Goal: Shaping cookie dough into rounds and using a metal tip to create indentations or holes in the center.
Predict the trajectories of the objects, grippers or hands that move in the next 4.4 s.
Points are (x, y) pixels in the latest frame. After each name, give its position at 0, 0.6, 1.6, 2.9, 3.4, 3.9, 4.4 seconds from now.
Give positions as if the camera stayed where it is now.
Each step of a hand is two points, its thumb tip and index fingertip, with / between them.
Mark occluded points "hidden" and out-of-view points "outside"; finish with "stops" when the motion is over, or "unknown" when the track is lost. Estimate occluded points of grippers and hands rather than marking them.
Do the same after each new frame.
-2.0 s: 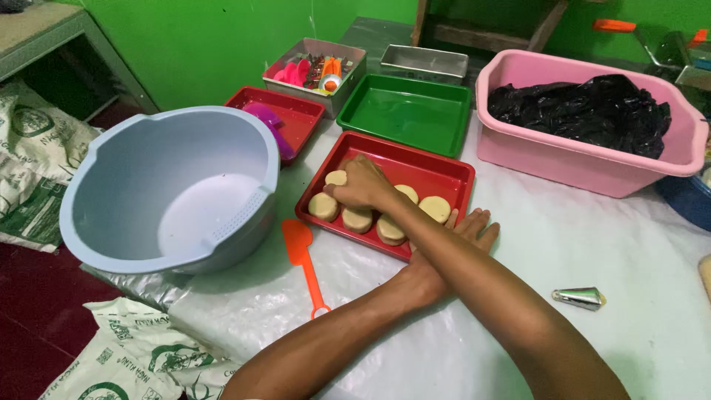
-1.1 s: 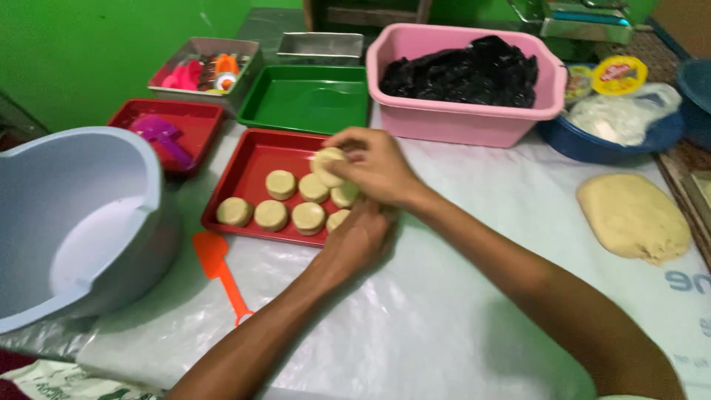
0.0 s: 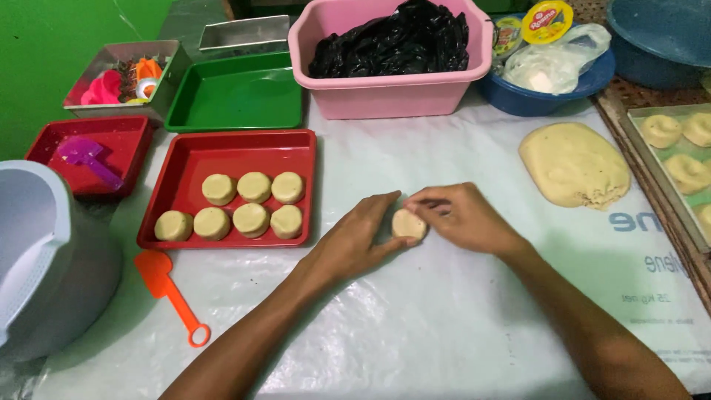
round of pale cookie dough: (409, 224) (406, 225) (405, 211) stops
metal piping tip: hidden (435, 198) (459, 172) (404, 197) (402, 198) stops
left hand: (411, 243)/(395, 192) (408, 251)/(402, 205) (411, 230)/(407, 190) (411, 231)/(389, 198) stops
right hand: (413, 211)/(406, 203) (452, 214)/(446, 189) (467, 183)/(459, 158) (412, 200)/(399, 185) (414, 208)/(393, 187) (414, 209)/(386, 194) (414, 209)/(391, 197)

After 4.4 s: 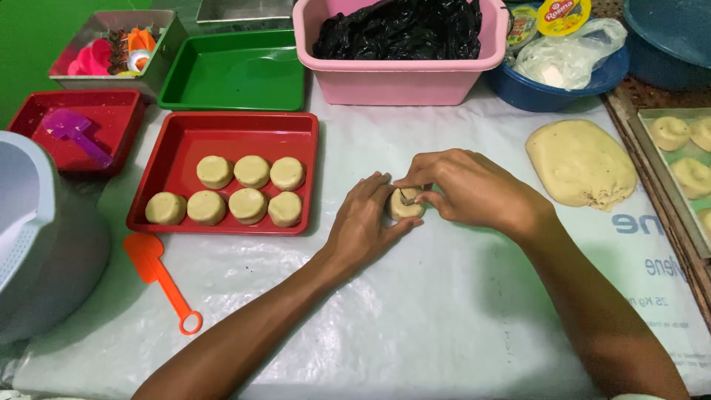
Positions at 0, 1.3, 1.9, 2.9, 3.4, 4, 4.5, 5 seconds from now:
metal piping tip: (409, 196) (409, 196) (410, 195) (408, 196) (432, 172) (450, 188) (450, 195) (448, 201)
left hand: (417, 225)/(394, 186) (416, 225)/(394, 189) (417, 227)/(394, 192) (414, 225)/(394, 187) (424, 235)/(408, 168) (423, 240)/(421, 193) (422, 238)/(420, 190) (411, 223)/(407, 179)
right hand: (424, 202)/(400, 188) (404, 202)/(428, 191) (411, 201)/(416, 193) (408, 204)/(402, 193) (431, 174)/(431, 148) (456, 181)/(455, 163) (454, 185)/(450, 178) (454, 191)/(453, 186)

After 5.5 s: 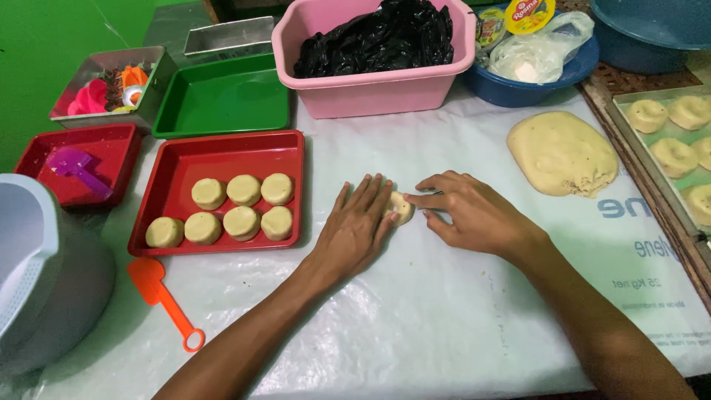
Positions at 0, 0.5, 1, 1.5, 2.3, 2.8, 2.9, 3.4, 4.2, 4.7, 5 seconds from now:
left hand: (394, 216)/(387, 182) (399, 227)/(382, 182) (419, 256)/(383, 194) (431, 273)/(399, 204) (418, 257)/(382, 196) (422, 257)/(383, 191) (416, 246)/(376, 188) (387, 209)/(376, 201) (396, 221)/(383, 191) (396, 216)/(376, 180) (382, 216)/(365, 178)
right hand: (429, 216)/(407, 198) (423, 224)/(400, 190) (422, 231)/(399, 185) (427, 232)/(396, 186) (429, 230)/(391, 186) (424, 230)/(392, 187) (425, 225)/(397, 182) (412, 216)/(405, 195) (408, 218)/(398, 195) (406, 210)/(394, 189) (402, 210)/(390, 194)

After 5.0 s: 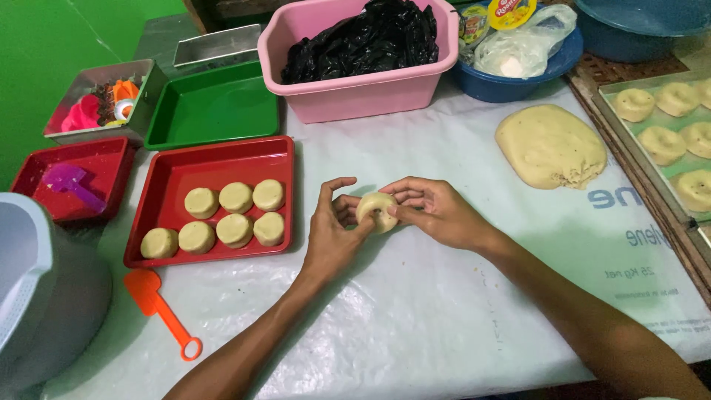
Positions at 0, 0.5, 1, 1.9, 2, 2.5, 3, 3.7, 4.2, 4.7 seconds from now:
round of pale cookie dough: (377, 212) (380, 210) (438, 161) outside outside outside outside outside outside hidden
left hand: (372, 218)/(354, 181) (358, 211)/(351, 183) (396, 178)/(395, 147) outside outside outside outside (686, 350)/outside (450, 290)/(461, 254) (326, 225)/(326, 200)
right hand: (390, 211)/(379, 196) (392, 204)/(380, 193) (443, 151)/(436, 140) outside outside outside outside outside (557, 260)/(533, 237) (275, 207)/(260, 199)

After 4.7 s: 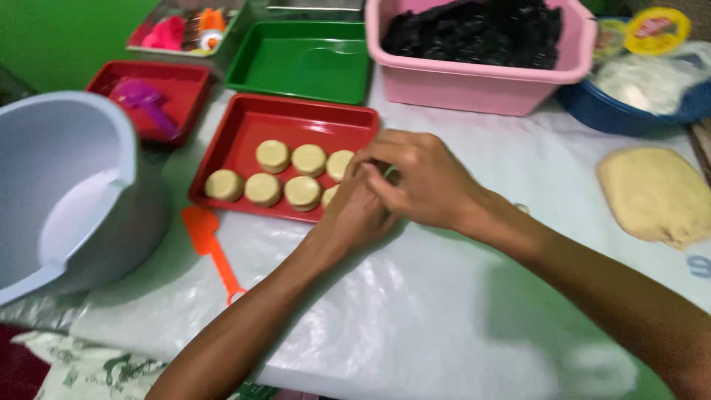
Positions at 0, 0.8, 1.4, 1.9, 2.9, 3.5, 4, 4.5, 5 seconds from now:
round of pale cookie dough: (272, 156) (271, 154) (272, 160) (437, 170) (456, 209) (464, 206) stops
metal piping tip: (508, 216) (508, 216) (508, 216) (508, 216) (512, 211) (492, 214) (492, 212) (503, 199) (488, 191)
left hand: (399, 205)/(407, 180) (403, 207)/(402, 175) (399, 209)/(397, 194) (407, 193)/(415, 164) (453, 232)/(453, 187) (465, 225)/(466, 211) (454, 212)/(452, 208) (457, 224)/(457, 225) (448, 229)/(416, 227)
right hand: (370, 174)/(356, 161) (265, 161)/(264, 140) (275, 163)/(267, 141) (449, 163)/(444, 134) (518, 227)/(512, 206) (509, 229)/(494, 200) (510, 227)/(498, 197) (514, 218)/(505, 189) (494, 205)/(491, 173)

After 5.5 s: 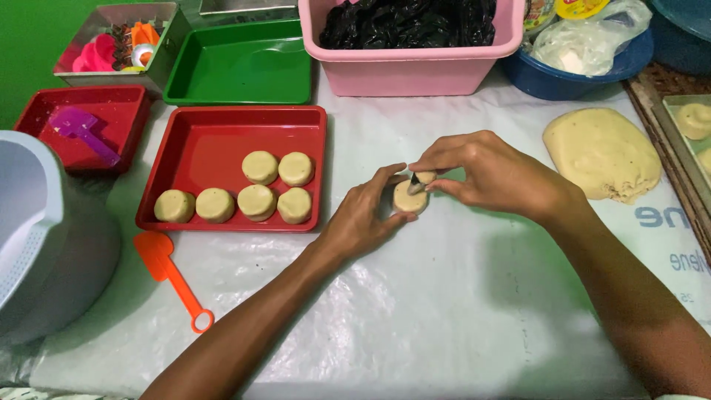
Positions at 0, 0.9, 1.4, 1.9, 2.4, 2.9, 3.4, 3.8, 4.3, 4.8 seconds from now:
metal piping tip: (419, 181) (411, 188) (411, 191) (410, 193) (410, 190) (411, 192) stops
right hand: (432, 189)/(413, 168) (425, 193)/(401, 183) (419, 195)/(400, 183) (415, 197)/(396, 187) (412, 200)/(411, 185) (415, 199)/(403, 187) (423, 201)/(406, 187) (417, 197)/(401, 181) (428, 201)/(410, 183) (420, 204)/(399, 188)

